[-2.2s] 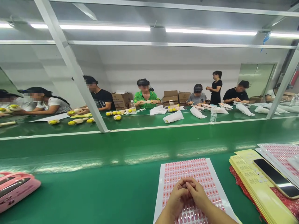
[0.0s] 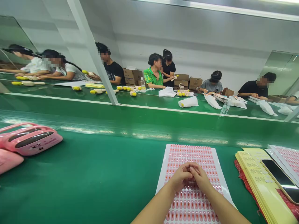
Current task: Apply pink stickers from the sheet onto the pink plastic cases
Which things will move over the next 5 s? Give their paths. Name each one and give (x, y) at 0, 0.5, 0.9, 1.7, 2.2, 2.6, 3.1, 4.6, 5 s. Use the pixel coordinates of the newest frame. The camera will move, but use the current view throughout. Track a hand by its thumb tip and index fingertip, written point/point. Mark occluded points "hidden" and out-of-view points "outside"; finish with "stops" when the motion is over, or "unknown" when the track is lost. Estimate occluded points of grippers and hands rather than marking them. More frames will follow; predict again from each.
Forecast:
left hand: (193, 178)/(197, 168) (193, 179)/(198, 168) (192, 179)/(198, 168) (193, 179)/(198, 168) (192, 180)/(197, 169) (192, 180)/(197, 169) (193, 170)/(196, 169) stops
right hand: (190, 167)/(186, 167) (189, 167)/(185, 167) (189, 167)/(186, 168) (189, 168)/(185, 168) (189, 168)/(186, 169) (188, 168)/(185, 169) (187, 170)/(183, 167) (185, 178)/(182, 178) (185, 178)/(187, 182)

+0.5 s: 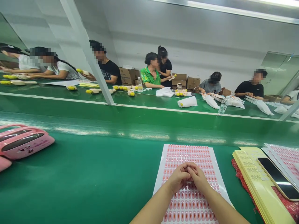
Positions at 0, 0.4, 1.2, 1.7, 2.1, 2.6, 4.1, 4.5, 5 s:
left hand: (191, 179)/(195, 168) (190, 179)/(195, 168) (190, 179)/(195, 168) (190, 180)/(195, 168) (190, 180)/(195, 169) (191, 170)/(194, 169) stops
right hand: (187, 167)/(183, 167) (186, 167)/(183, 168) (187, 168)/(183, 168) (186, 168)/(183, 169) (186, 168)/(183, 169) (184, 170)/(181, 167) (183, 178)/(180, 178) (183, 178)/(185, 183) (181, 178)/(180, 179)

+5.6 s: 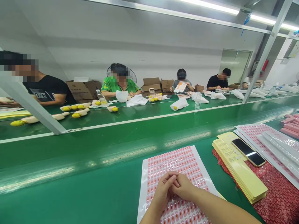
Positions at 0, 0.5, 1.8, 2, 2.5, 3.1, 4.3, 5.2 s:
left hand: (176, 175)/(178, 175) (176, 175)/(178, 175) (178, 183)/(176, 174) (176, 181)/(175, 174) (175, 183)/(176, 173) (176, 182)/(177, 173) (177, 179)/(178, 175) (177, 179)/(179, 175)
right hand: (169, 186)/(167, 186) (169, 186)/(169, 187) (173, 174)/(166, 178) (173, 174)/(165, 178) (170, 177)/(166, 177) (171, 178)/(166, 177) (171, 176)/(167, 180) (170, 177)/(167, 180)

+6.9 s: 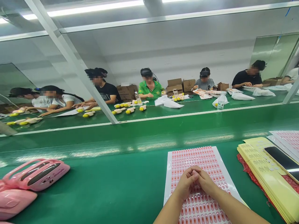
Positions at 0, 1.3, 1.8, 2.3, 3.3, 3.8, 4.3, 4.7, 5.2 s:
left hand: (198, 176)/(200, 172) (198, 175)/(200, 171) (200, 174)/(202, 169) (200, 174)/(203, 168) (200, 174)/(203, 168) (200, 174)/(203, 168) (200, 178)/(203, 168) (202, 178)/(203, 169) (205, 183)/(205, 174)
right hand: (192, 171)/(188, 174) (192, 171)/(189, 173) (194, 171)/(191, 171) (196, 170)/(194, 171) (197, 170)/(193, 169) (196, 170)/(192, 169) (197, 170)/(194, 169) (196, 170)/(193, 170) (193, 173)/(190, 173)

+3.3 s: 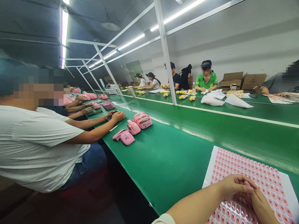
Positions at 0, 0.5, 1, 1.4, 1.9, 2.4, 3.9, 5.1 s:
left hand: (253, 192)/(255, 189) (253, 192)/(256, 189) (253, 197)/(256, 189) (255, 199)/(255, 190) (258, 207)/(258, 197) (260, 202)/(259, 204) (256, 199)/(252, 201) (255, 199)/(252, 201)
right hand: (244, 184)/(236, 180) (243, 184)/(235, 179) (243, 184)/(237, 180) (241, 183)/(235, 181) (239, 184)/(232, 182) (238, 184)/(231, 182) (237, 182)/(232, 185) (236, 185)/(231, 185)

